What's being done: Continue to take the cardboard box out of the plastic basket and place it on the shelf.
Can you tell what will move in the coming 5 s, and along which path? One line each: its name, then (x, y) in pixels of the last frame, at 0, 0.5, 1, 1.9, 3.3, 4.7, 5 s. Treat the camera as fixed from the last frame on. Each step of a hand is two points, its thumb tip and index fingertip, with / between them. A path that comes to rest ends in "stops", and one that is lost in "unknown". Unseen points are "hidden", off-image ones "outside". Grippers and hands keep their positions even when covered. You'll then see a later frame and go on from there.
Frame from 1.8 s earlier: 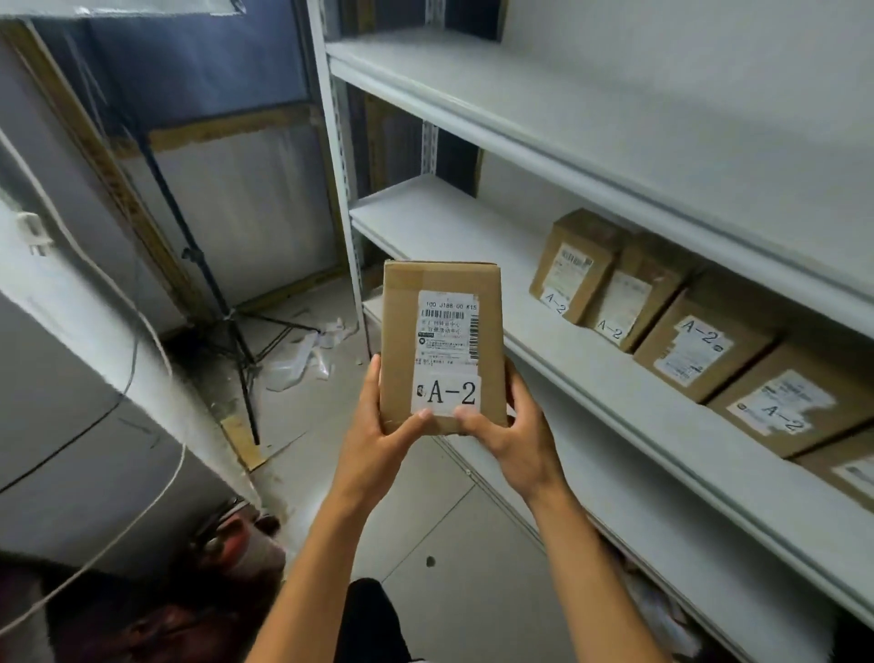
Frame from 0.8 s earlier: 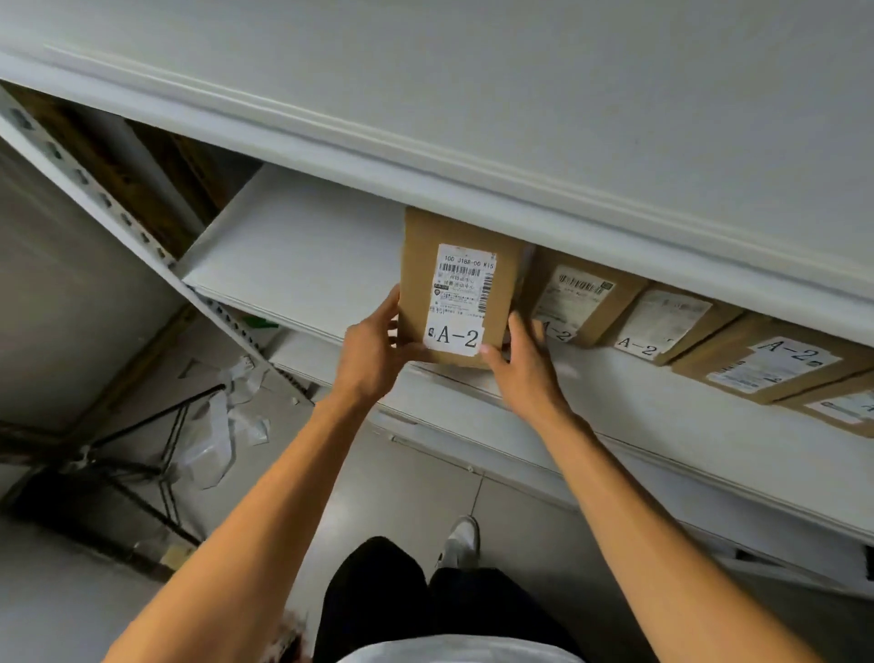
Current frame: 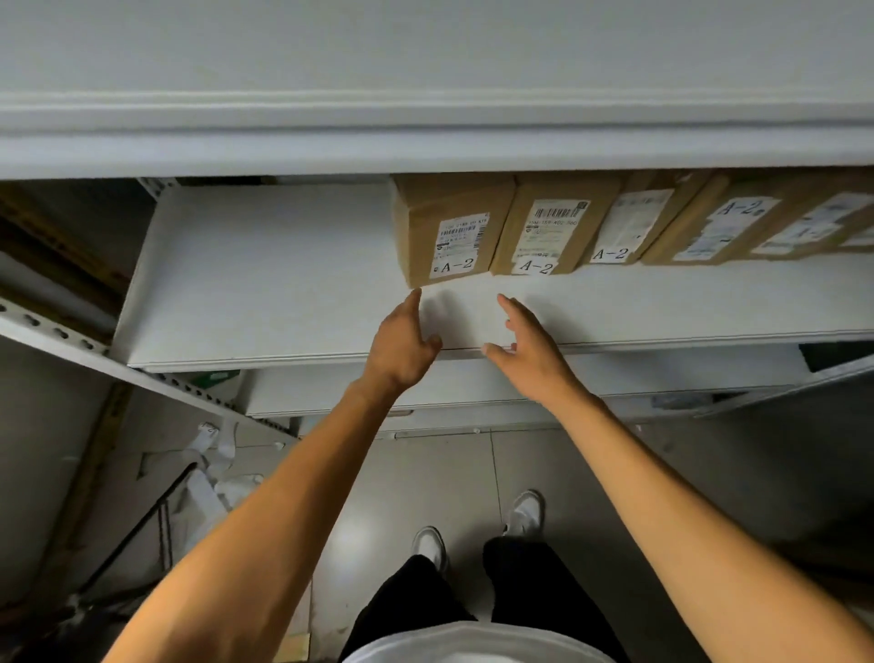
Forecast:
left hand: (440, 336)/(422, 287) (469, 325)/(438, 282) outside outside unknown
right hand: (479, 345)/(498, 295) (647, 410)/(664, 358) outside outside unknown

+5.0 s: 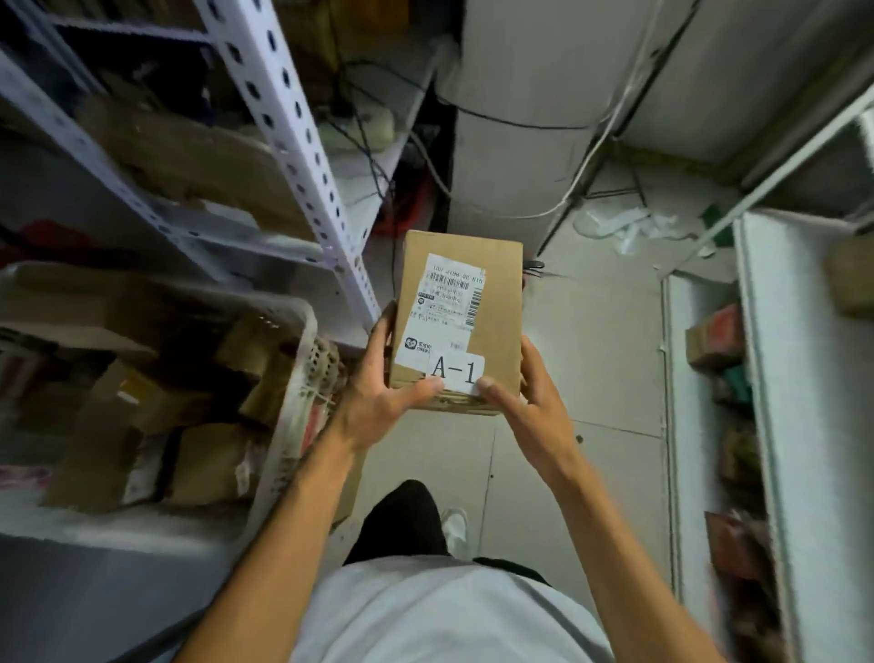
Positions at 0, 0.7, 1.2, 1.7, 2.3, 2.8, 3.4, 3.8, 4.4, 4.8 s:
cardboard box with A-1 shipping label: (457, 321) outside hidden hidden hidden hidden hidden hidden hidden hidden
left hand: (442, 385)/(406, 308) outside unknown
right hand: (475, 381)/(502, 325) outside unknown

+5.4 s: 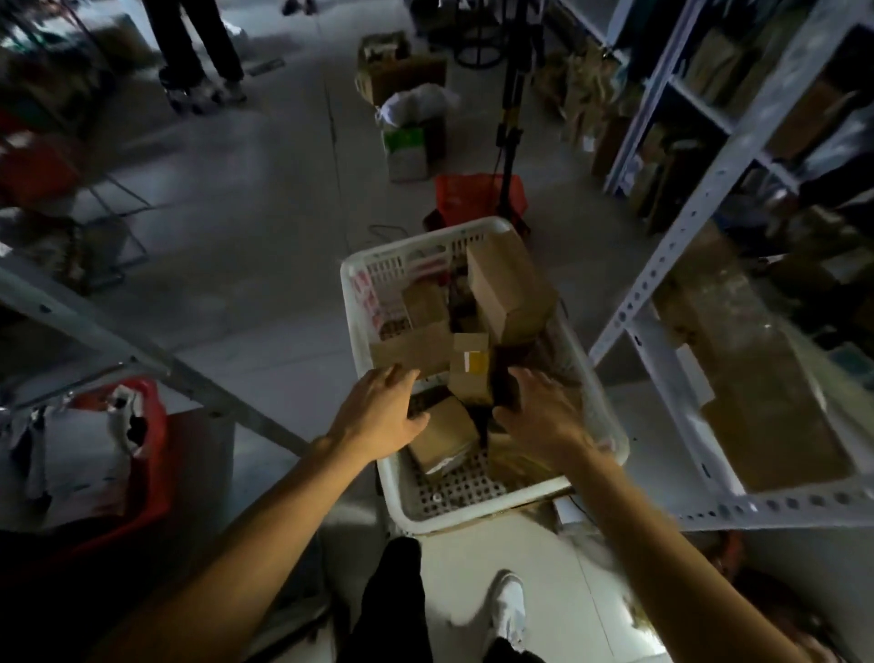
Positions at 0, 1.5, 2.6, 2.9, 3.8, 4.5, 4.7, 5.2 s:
taped A-2 cardboard box with torn label: (470, 366) (468, 372) (566, 544) (603, 584) outside hidden hidden hidden
left hand: (429, 411)/(414, 365) (448, 401)/(451, 389) (505, 510)/(526, 455) (548, 552)/(544, 507) outside outside unknown
right hand: (495, 405)/(509, 365) (491, 415)/(491, 405) (646, 568)/(641, 533) (663, 632)/(694, 625) outside unknown

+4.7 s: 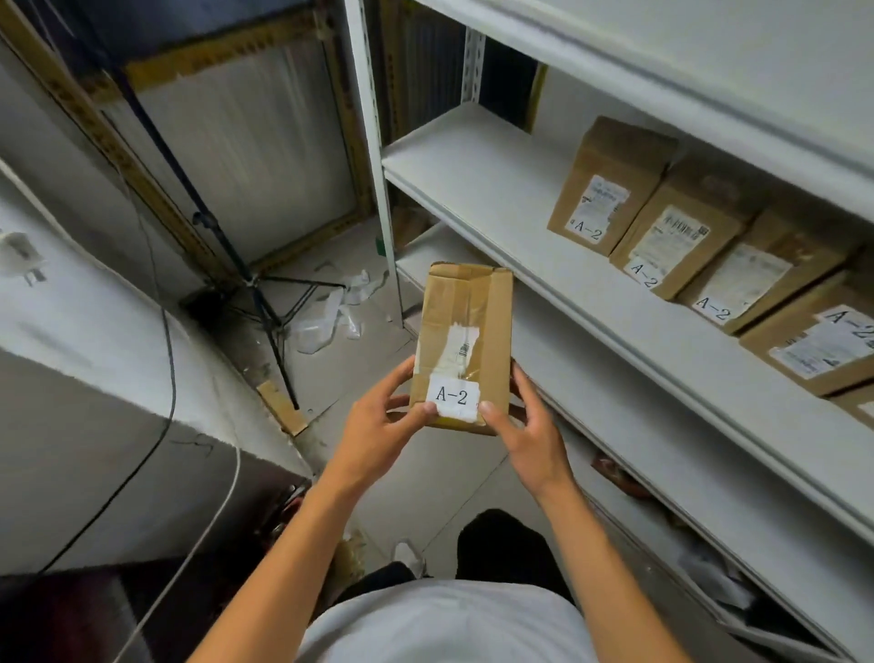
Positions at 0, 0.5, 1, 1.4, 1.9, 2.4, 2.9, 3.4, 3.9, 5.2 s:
taped A-2 cardboard box with torn label: (463, 347) (510, 215) (528, 162) (540, 152) (541, 154) (534, 157) stops
left hand: (435, 403)/(423, 353) (484, 273)/(474, 237) (486, 194)/(495, 171) (492, 192)/(507, 167) (504, 191)/(517, 168) (484, 233)/(498, 214) (580, 327)/(615, 316) (705, 549)/(768, 568) outside outside
right hand: (479, 400)/(504, 355) (520, 269)/(532, 245) (524, 225)/(532, 204) (514, 212)/(540, 201) (515, 204)/(552, 201) (522, 255)/(545, 248) (615, 369)/(658, 362) (687, 614)/(773, 646) outside outside

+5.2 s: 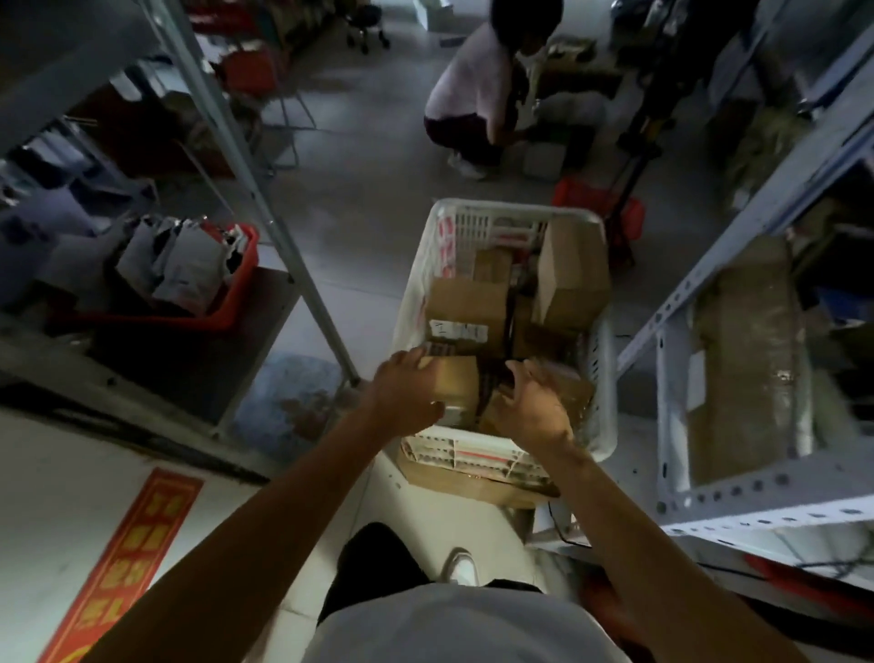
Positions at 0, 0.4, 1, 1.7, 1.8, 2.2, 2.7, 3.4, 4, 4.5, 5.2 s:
A-1 cardboard box with printed corner: (466, 314) (466, 314) (474, 298) (490, 311) (493, 311) (492, 319) (496, 322) (547, 535) outside hidden hidden
left hand: (444, 400)/(438, 356) (444, 329)/(447, 295) (455, 297)/(474, 273) (477, 301)/(491, 260) (479, 282)/(488, 264) (463, 327)/(465, 286) (442, 342)/(462, 293) (453, 537)/(524, 469) outside unknown
right hand: (490, 396)/(510, 364) (490, 340)/(508, 321) (486, 307)/(511, 302) (489, 317)/(518, 327) (495, 300)/(519, 317) (482, 328)/(515, 318) (465, 341)/(518, 333) (482, 548)/(574, 588) unknown

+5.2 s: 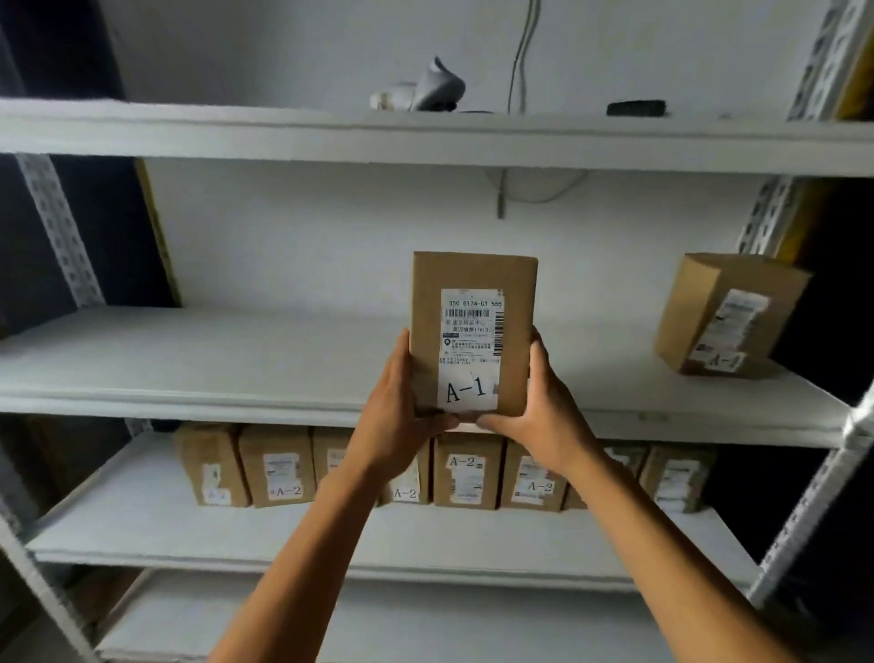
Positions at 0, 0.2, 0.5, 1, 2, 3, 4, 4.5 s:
A-1 cardboard box with printed corner: (472, 334) (565, 329) (649, 327) (667, 308) (676, 306) (684, 314) hidden hidden
left hand: (460, 420)/(421, 328) (550, 405)/(510, 321) (618, 387)/(595, 337) (622, 355)/(608, 336) (634, 360)/(620, 324) (547, 459)/(524, 407) unknown
right hand: (473, 421)/(519, 326) (550, 406)/(602, 322) (639, 386)/(689, 320) (670, 367)/(693, 313) (672, 362)/(686, 322) (586, 430)/(579, 407) unknown

